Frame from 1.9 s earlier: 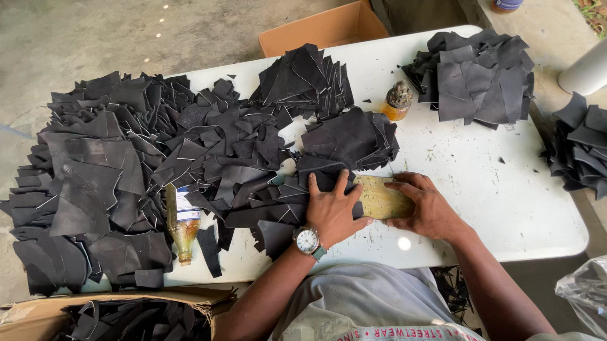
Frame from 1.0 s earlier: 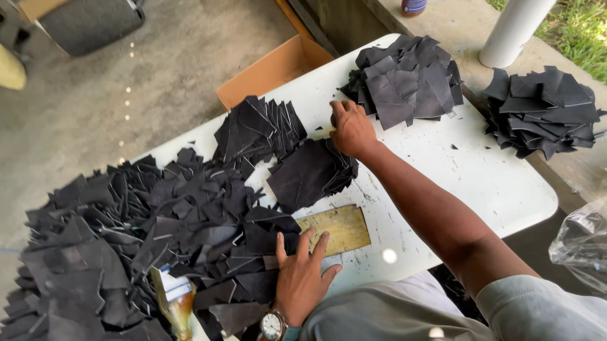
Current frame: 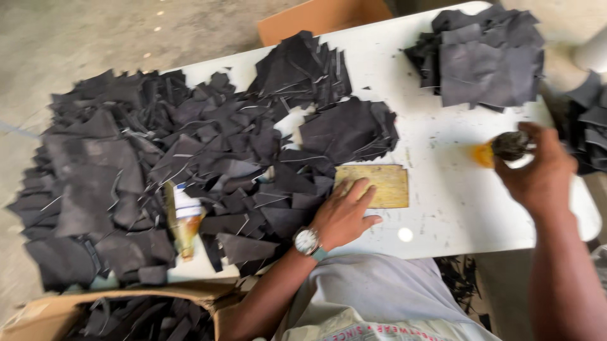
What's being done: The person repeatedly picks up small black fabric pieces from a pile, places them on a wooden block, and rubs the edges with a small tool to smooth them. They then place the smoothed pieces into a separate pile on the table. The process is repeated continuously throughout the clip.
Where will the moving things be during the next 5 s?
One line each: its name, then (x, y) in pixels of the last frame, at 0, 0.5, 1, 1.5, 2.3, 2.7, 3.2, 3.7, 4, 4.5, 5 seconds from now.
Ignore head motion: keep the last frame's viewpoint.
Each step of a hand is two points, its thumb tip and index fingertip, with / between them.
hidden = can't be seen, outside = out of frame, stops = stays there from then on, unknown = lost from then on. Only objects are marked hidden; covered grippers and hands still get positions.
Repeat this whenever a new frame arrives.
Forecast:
amber glue bottle with crusted top: (502, 150) (484, 144) stops
flat yellowish wooden block: (372, 186) (359, 185) (379, 191) (378, 187) (387, 180) (388, 178) (394, 174) (377, 177) (377, 177) (393, 178) (347, 203)
black fabric patchwork panel: (340, 131) (340, 131) (340, 131) (340, 131) (329, 136) (324, 130) (314, 127) (322, 147) (309, 140) (333, 161) (400, 181)
bunch of black fabric scraps: (285, 197) (283, 185) (295, 198) (277, 184) (286, 204) stops
left hand: (380, 221)/(372, 189) (316, 219)/(321, 208) (324, 170)/(311, 142) (325, 208)/(319, 181) (314, 158)/(291, 131) (295, 135)/(291, 125) (282, 133)/(279, 125) (290, 153)/(292, 148) (271, 142)/(268, 137) (299, 158)/(298, 148) (365, 174)/(364, 167)
right hand: (496, 155)/(524, 131) (385, 213)/(387, 163) (405, 218)/(406, 168) (409, 213)/(406, 169) (414, 204)/(422, 153) (416, 202)/(428, 146) (432, 172)/(430, 160) (374, 105)/(366, 92) (335, 104)/(330, 109) (417, 179)/(435, 155) (444, 156)/(423, 159)

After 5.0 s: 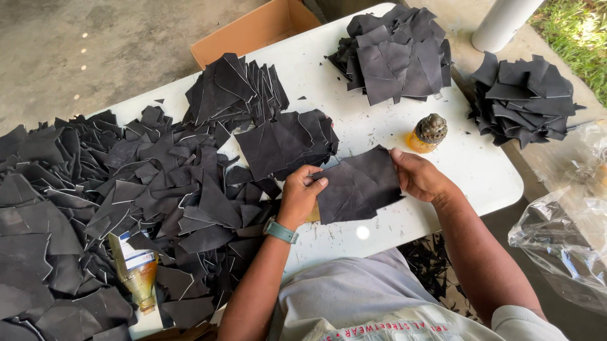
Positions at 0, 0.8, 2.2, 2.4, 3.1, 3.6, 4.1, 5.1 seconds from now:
flat yellowish wooden block: (314, 212) (348, 189) (346, 191) (346, 190) (347, 192) (304, 197) stops
black fabric patchwork panel: (358, 185) (351, 183) (343, 187) (343, 187) (352, 193) (355, 191) (356, 191) (362, 172)
left hand: (326, 180)/(325, 173) (312, 177)/(308, 177) (305, 175)/(303, 176) (305, 176)/(303, 176) (315, 180)/(312, 178) (318, 180)/(309, 176) (318, 183)/(313, 176) (227, 208)/(197, 196)
right hand: (397, 151)/(379, 156) (404, 149)/(379, 151) (408, 152)/(378, 146) (407, 156)/(379, 147) (388, 185)/(374, 154) (388, 167)/(382, 155) (382, 162)/(380, 154) (374, 168)/(373, 152)

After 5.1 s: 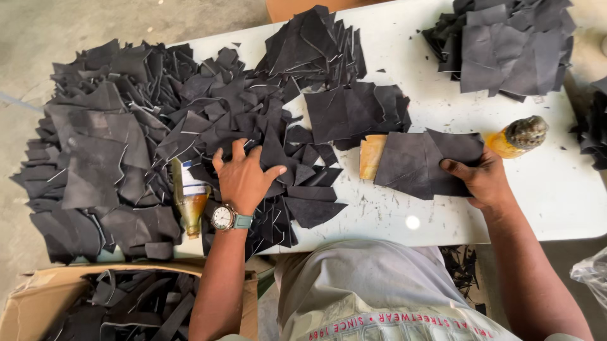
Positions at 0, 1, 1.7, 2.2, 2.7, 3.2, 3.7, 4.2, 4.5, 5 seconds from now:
black fabric patchwork panel: (427, 164) (430, 168) (430, 168) (431, 169) (428, 177) stops
triangular black fabric piece: (272, 152) (368, 158) (374, 157) (369, 161) (371, 176) (370, 177) (373, 176) (375, 172) stops
left hand: (281, 167)/(256, 148) (359, 145)/(356, 146) (371, 133)/(371, 130) (373, 141)/(371, 137) (373, 156)/(370, 152) (375, 153)/(371, 149) (377, 151)/(373, 150) (364, 187)/(366, 164) (370, 198)/(372, 167) (372, 186)/(367, 154)
right hand: (445, 163)/(448, 146) (448, 167)/(448, 149) (450, 166)/(450, 149) (451, 167)/(451, 150) (449, 177)/(469, 157) (395, 200)/(389, 182) (395, 200)/(385, 180) (395, 200)/(385, 179) (396, 200)/(385, 179) (389, 210)/(387, 178)

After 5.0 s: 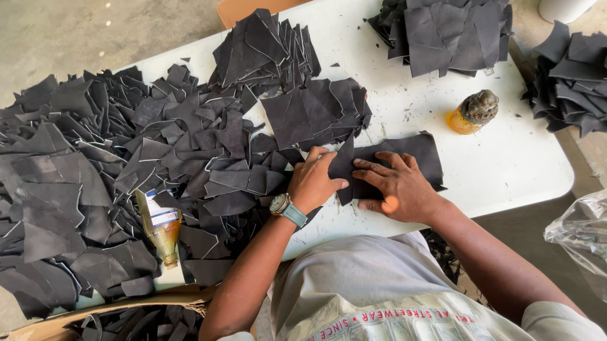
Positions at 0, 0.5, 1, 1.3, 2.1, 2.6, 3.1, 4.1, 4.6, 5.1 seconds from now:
flat yellowish wooden block: (396, 188) (396, 188) (396, 188) (396, 188) (396, 188) (396, 188) (389, 183) (346, 183) stops
black fabric patchwork panel: (396, 168) (405, 132) (363, 146) (360, 129) (234, 22) (251, 60) (242, 55) stops
triangular black fabric piece: (342, 167) (356, 162) (356, 174) (343, 127) (193, 54) hidden hidden hidden hidden hidden
black fabric patchwork panel: (303, 113) (303, 113) (303, 113) (303, 113) (303, 113) (303, 113) (309, 114) (406, 174) stops
left hand: (344, 183)/(334, 152) (341, 167)/(341, 155) (353, 150)/(343, 144) (375, 182)/(353, 135) (229, 32)/(228, 10) (279, 89)/(259, 44) (290, 125)/(267, 107) (364, 168)/(359, 163) (356, 153)/(352, 149) (353, 151)/(350, 150)
right hand: (363, 204)/(356, 173) (423, 152)/(411, 131) (379, 168)/(375, 145) (371, 153)/(369, 127) (380, 195)/(367, 172) (368, 202)/(362, 187) (389, 194)/(402, 132) (421, 160)/(415, 137) (433, 145)/(418, 137) (457, 131)/(420, 134)

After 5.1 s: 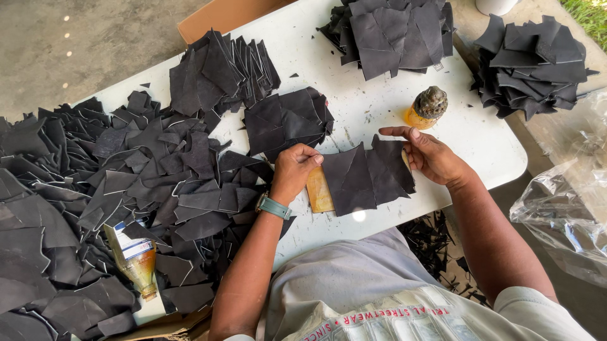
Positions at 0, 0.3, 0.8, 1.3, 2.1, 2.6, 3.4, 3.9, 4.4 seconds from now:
small squarish black fabric piece: hidden hidden hidden hidden (240, 191) (234, 193) (259, 187) (293, 194) (318, 189)
left hand: (322, 157)/(319, 156) (324, 157)/(320, 157) (281, 146)/(280, 140) (146, 190)/(140, 182) (250, 203)/(231, 190) (222, 190)/(231, 179) (230, 196)/(244, 186) (282, 203)/(290, 179) (307, 194)/(320, 164)
right hand: (415, 127)/(384, 133) (403, 139)/(381, 133) (392, 161)/(384, 133) (389, 157)/(383, 133) stops

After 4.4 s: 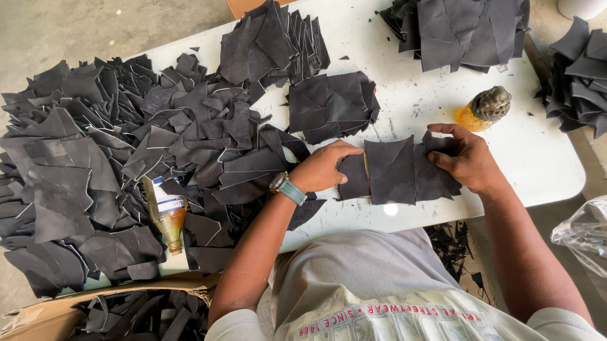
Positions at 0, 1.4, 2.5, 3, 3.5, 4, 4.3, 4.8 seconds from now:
black fabric patchwork panel: (412, 170) (423, 167) (425, 169) (427, 165) (422, 166) (421, 165) (440, 164) (441, 168)
small squarish black fabric piece: (354, 176) (295, 194) (295, 194) (295, 194) (295, 194) (295, 194) hidden hidden
triangular black fabric piece: hidden (279, 182) (354, 160) (327, 195) stops
tapered dark grey fabric piece: hidden hidden hidden hidden (277, 187) (334, 174) (351, 185) (349, 184)
left hand: (343, 180)/(362, 151) (278, 199)/(277, 184) (343, 152)/(343, 147) (263, 179)/(261, 172) (269, 181)/(266, 176) (313, 170)/(313, 154) (340, 174)/(344, 166) (344, 165)/(347, 161)
right hand: (433, 158)/(431, 131) (443, 156)/(441, 129) (447, 158)/(444, 129) (445, 154)/(443, 125) (442, 155)/(440, 129) (442, 154)/(439, 126) (461, 154)/(460, 125) (465, 156)/(464, 128)

